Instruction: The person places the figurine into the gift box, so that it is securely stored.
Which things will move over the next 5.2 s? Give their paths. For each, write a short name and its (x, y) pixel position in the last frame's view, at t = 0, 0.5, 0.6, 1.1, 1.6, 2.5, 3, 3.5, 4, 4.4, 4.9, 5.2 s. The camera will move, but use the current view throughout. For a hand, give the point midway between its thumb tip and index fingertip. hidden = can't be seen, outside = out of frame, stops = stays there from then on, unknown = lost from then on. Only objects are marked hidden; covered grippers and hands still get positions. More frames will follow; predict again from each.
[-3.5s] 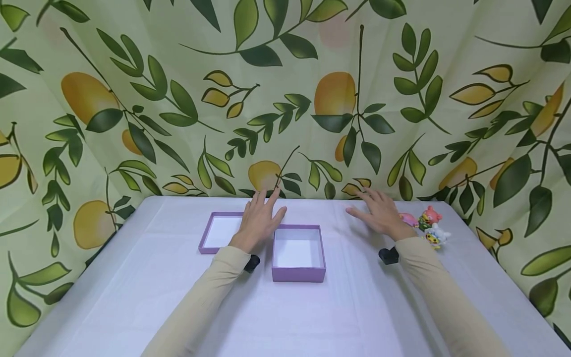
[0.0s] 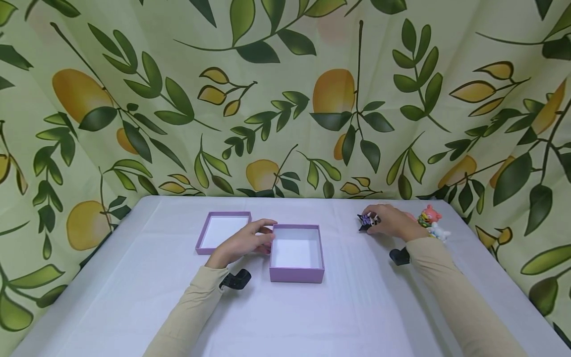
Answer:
black and purple figurine: (368, 221) (367, 222) (367, 222) (368, 223) (367, 224) (363, 223) (358, 223) (352, 221) (346, 220) (342, 220) (334, 218) (331, 218)
right hand: (370, 226) (369, 227) (368, 226) (367, 226) (367, 227) (364, 227) (361, 227) (353, 226) (347, 224) (342, 224) (334, 222) (332, 222)

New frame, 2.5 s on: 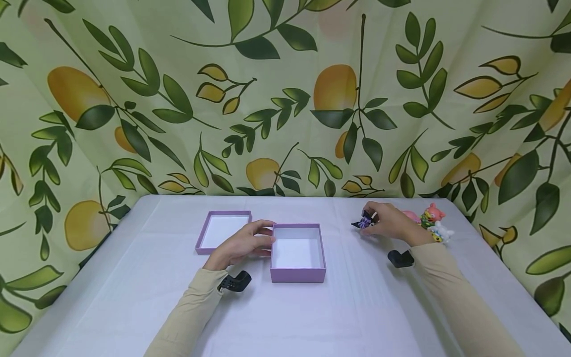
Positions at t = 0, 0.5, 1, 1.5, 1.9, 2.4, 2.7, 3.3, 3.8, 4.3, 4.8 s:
black and purple figurine: (365, 222) (360, 222) (353, 220) (348, 219) (343, 219) (335, 217) (332, 217) (324, 215) (311, 219) (304, 228) (300, 233)
right hand: (366, 226) (363, 227) (355, 225) (348, 224) (344, 223) (335, 222) (333, 221) (324, 220) (311, 225) (302, 233) (296, 239)

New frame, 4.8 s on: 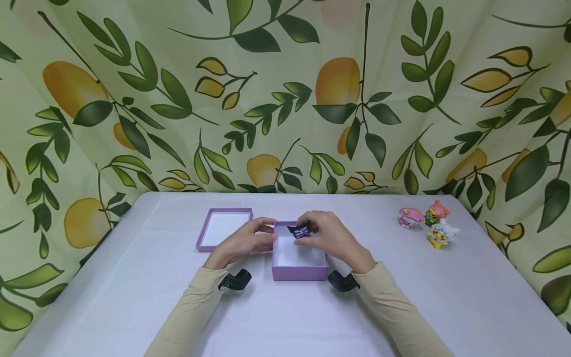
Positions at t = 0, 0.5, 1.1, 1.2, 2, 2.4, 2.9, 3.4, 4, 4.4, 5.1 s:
black and purple figurine: (302, 231) (299, 235) (296, 238) (296, 237) (290, 237) (290, 236) (292, 237) (288, 237) (285, 236) stops

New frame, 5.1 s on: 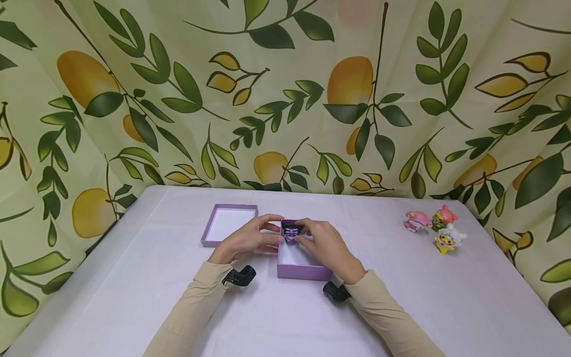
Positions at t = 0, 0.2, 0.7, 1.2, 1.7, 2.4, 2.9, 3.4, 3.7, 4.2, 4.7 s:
right hand: (298, 233) (298, 234) (298, 233) (300, 230) (307, 225) (324, 221) (340, 222) (349, 222) (356, 222) (366, 225) (377, 226)

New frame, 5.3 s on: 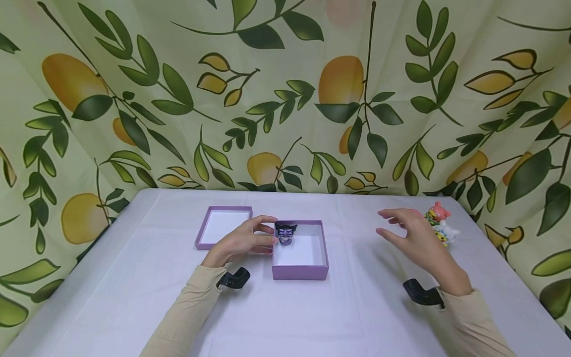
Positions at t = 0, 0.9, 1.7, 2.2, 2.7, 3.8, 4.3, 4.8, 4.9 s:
right hand: (383, 224) (404, 223) (424, 223) (435, 222) (441, 225) (442, 231) stops

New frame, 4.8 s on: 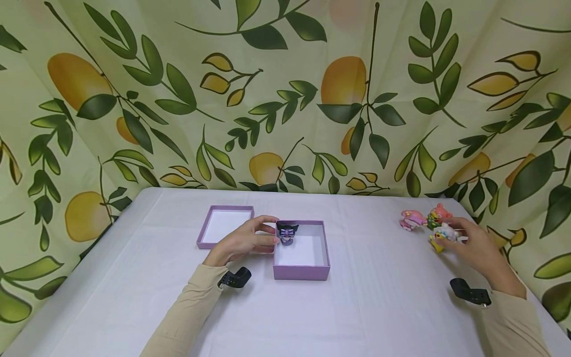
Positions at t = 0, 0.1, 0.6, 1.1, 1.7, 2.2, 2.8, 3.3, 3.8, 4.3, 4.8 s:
white and yellow figurine: (445, 236) (445, 236) (445, 236) (443, 237) (443, 238) (442, 237) (441, 237) (440, 235) (438, 233) (430, 230) (420, 229)
right hand: (446, 231) (446, 231) (446, 232) (444, 233) (446, 237) (446, 236) (445, 237) (443, 237) (438, 233) (431, 230) (421, 229)

